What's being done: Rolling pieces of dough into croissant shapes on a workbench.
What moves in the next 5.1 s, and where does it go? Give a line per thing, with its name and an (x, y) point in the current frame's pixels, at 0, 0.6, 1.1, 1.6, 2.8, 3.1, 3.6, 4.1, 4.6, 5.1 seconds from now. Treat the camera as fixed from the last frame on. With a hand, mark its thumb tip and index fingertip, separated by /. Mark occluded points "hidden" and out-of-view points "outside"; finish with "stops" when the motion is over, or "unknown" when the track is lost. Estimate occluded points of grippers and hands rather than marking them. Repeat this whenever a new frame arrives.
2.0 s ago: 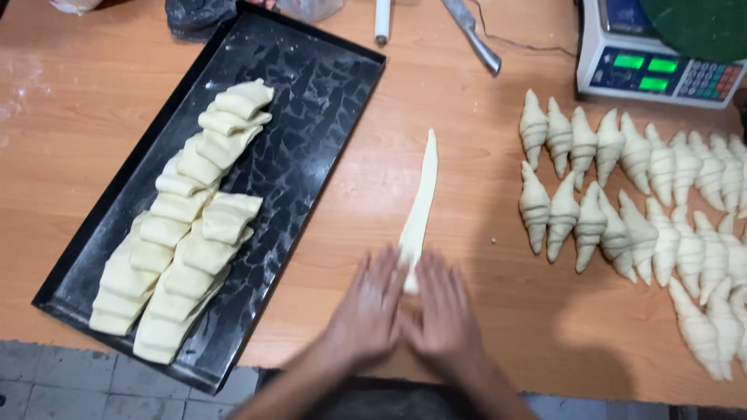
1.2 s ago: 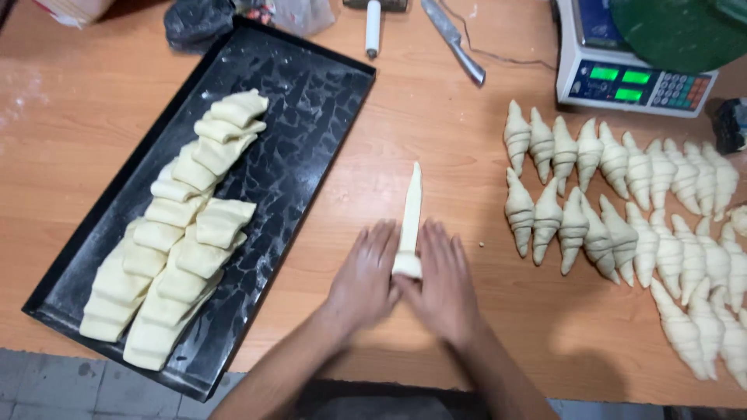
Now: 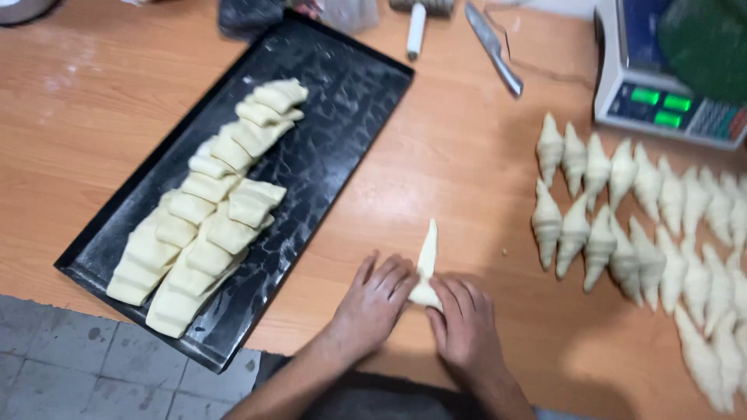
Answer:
pale croissant dough piece: (425, 288) (429, 268) (434, 244) (420, 282) (649, 301) (680, 360) stops
pale croissant dough piece: (281, 94) (281, 94) (281, 94) (281, 94) (281, 94) (281, 94) (269, 87) (348, 107) (410, 247) (442, 298)
left hand: (407, 306)/(414, 276) (422, 281)/(417, 254) (430, 258)/(424, 203) (402, 320)/(410, 290) (426, 224)/(420, 205) (414, 205)/(414, 203) (411, 210)/(411, 208) (334, 159)/(379, 152) (390, 242)/(419, 249) (468, 286)/(459, 283)
right hand: (422, 319)/(430, 287) (434, 285)/(441, 260) (421, 256)/(450, 210) (411, 254)/(437, 238) (623, 307)/(663, 301) (535, 242)/(556, 223) (267, 98)/(265, 81) (372, 79)/(373, 57) (403, 270)/(404, 258) (459, 299)/(456, 272)

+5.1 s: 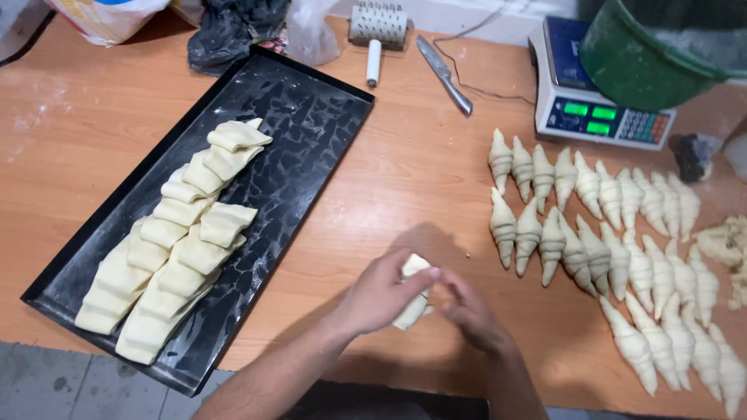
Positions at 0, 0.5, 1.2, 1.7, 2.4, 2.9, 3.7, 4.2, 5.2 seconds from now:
pale croissant dough piece: (412, 289) (341, 260) (408, 291) (451, 233) (402, 239) (405, 229) (403, 228) (401, 239) (403, 246)
left hand: (434, 273)/(427, 275) (316, 169)/(291, 194) (393, 318)/(415, 252) (467, 220)/(493, 134) (374, 289)/(392, 267) (401, 251)/(400, 202) (397, 248)/(398, 208) (392, 313)/(393, 266) (397, 267)/(387, 213)
right hand: (431, 294)/(426, 270) (402, 316)/(398, 322) (427, 300)/(437, 280) (499, 213)/(496, 168) (422, 297)/(409, 279) (394, 249)/(414, 208) (394, 252)/(414, 213) (382, 303)/(407, 257) (392, 262)/(414, 212)

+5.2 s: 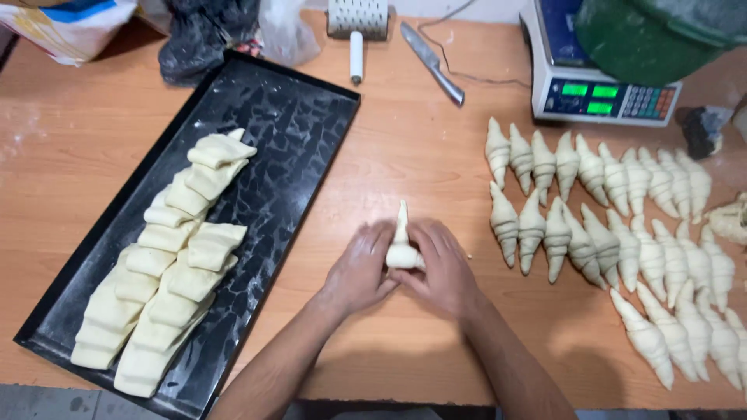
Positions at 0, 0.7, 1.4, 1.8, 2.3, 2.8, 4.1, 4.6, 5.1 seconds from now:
pale croissant dough piece: (403, 253) (399, 263) (404, 261) (400, 294) (374, 255) (471, 308) hidden hidden (611, 340)
pale croissant dough piece: (221, 148) (221, 148) (221, 148) (221, 148) (221, 148) (221, 148) (249, 114) (352, 201) (399, 280)
left hand: (398, 273)/(386, 217) (394, 275)/(387, 228) (397, 281)/(392, 231) (388, 313)/(391, 284) (447, 241)/(443, 217) (481, 304)/(461, 266) (381, 228)/(381, 215) (282, 195)/(344, 183) (376, 273)/(395, 262)
right hand: (393, 269)/(414, 217) (393, 272)/(415, 227) (399, 276)/(418, 225) (409, 311)/(408, 280) (460, 274)/(473, 281) (497, 309)/(475, 292) (245, 108)/(253, 92) (366, 183)/(370, 161) (413, 273)/(408, 266)

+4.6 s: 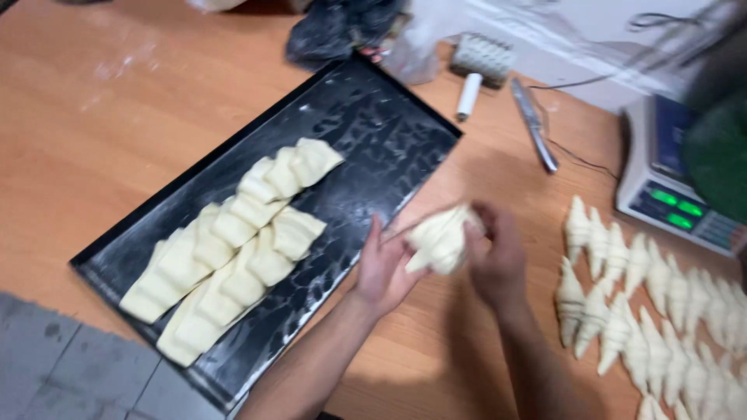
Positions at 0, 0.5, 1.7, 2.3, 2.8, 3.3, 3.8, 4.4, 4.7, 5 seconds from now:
pale croissant dough piece: (441, 237) (475, 333) (446, 322) (573, 395) outside (667, 285) (497, 267) (476, 309) (488, 305) (466, 344)
left hand: (377, 212)/(437, 217) (443, 314)/(458, 306) (406, 220)/(389, 232) (523, 395)/(543, 334) (645, 360)/(675, 319) (552, 246)/(577, 246) (464, 317)/(468, 271) (429, 359)/(447, 328) (469, 323)/(475, 271) (447, 362)/(445, 343)
right hand: (468, 226)/(478, 206) (486, 327)/(479, 317) (474, 389)/(457, 383) (505, 413)/(561, 375) (688, 404)/(744, 379) (617, 277)/(635, 267) (461, 314)/(488, 276) (458, 370)/(471, 339) (460, 316)/(496, 278) (459, 362)/(463, 337)

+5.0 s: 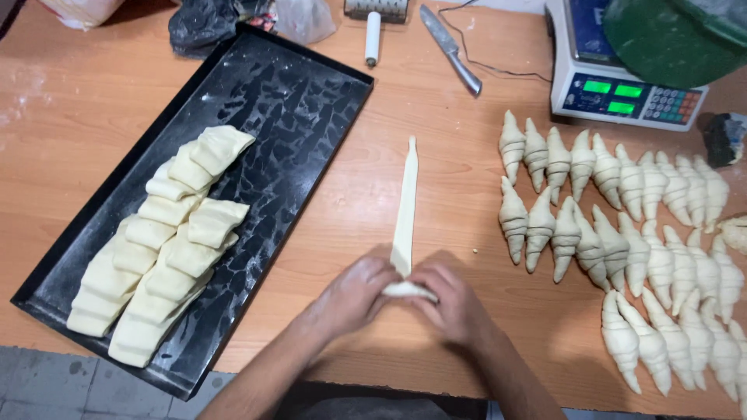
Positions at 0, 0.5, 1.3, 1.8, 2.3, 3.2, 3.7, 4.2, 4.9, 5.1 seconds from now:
pale croissant dough piece: (404, 280) (399, 243) (401, 238) (402, 261) (402, 289) (394, 291) (397, 235) (519, 302) (597, 327) (597, 327)
pale croissant dough piece: (222, 147) (222, 147) (222, 147) (222, 147) (222, 147) (222, 147) (222, 147) (222, 147) (222, 147) (209, 137)
left hand: (400, 302)/(399, 285) (397, 261)/(380, 204) (392, 262)/(381, 202) (397, 296)/(392, 245) (387, 318)/(390, 287) (405, 346)/(412, 311) (427, 188)/(407, 169) (459, 272)/(447, 235) (387, 220)/(387, 209) (380, 217)/(376, 206)
right hand: (407, 299)/(410, 275) (395, 261)/(418, 215) (396, 262)/(415, 218) (392, 285)/(419, 236) (412, 313)/(420, 278) (394, 260)/(421, 237) (451, 311)/(457, 310) (507, 297)/(506, 289) (232, 188)/(209, 165) (205, 164)/(197, 144)

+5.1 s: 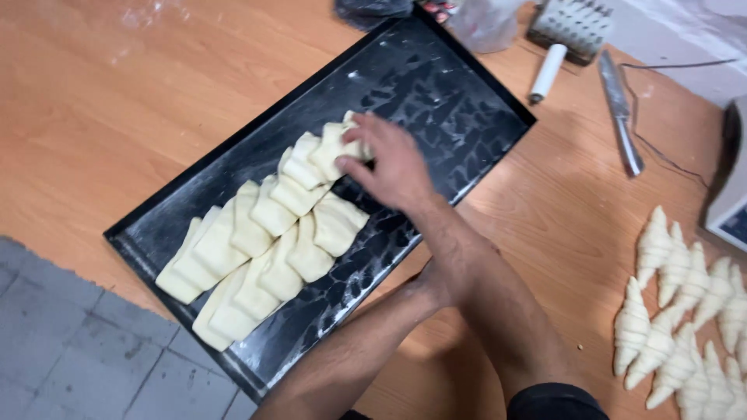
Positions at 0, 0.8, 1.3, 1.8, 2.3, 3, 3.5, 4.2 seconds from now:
pale croissant dough piece: (350, 138) (460, 208) (494, 361) (531, 379) (504, 385) (468, 329) outside (570, 308)
left hand: (486, 275)/(483, 261) (434, 206)/(476, 214) (477, 326)/(497, 328) (522, 351)/(525, 332) (533, 370)/(526, 354) (475, 337)/(476, 260) outside (542, 348)/(555, 342)
right hand: (337, 164)/(337, 141) (500, 206)/(508, 180) (514, 375)/(515, 359) (643, 399)/(620, 380) (497, 379)/(476, 376) (578, 406)/(581, 379) outside (582, 376)/(585, 359)

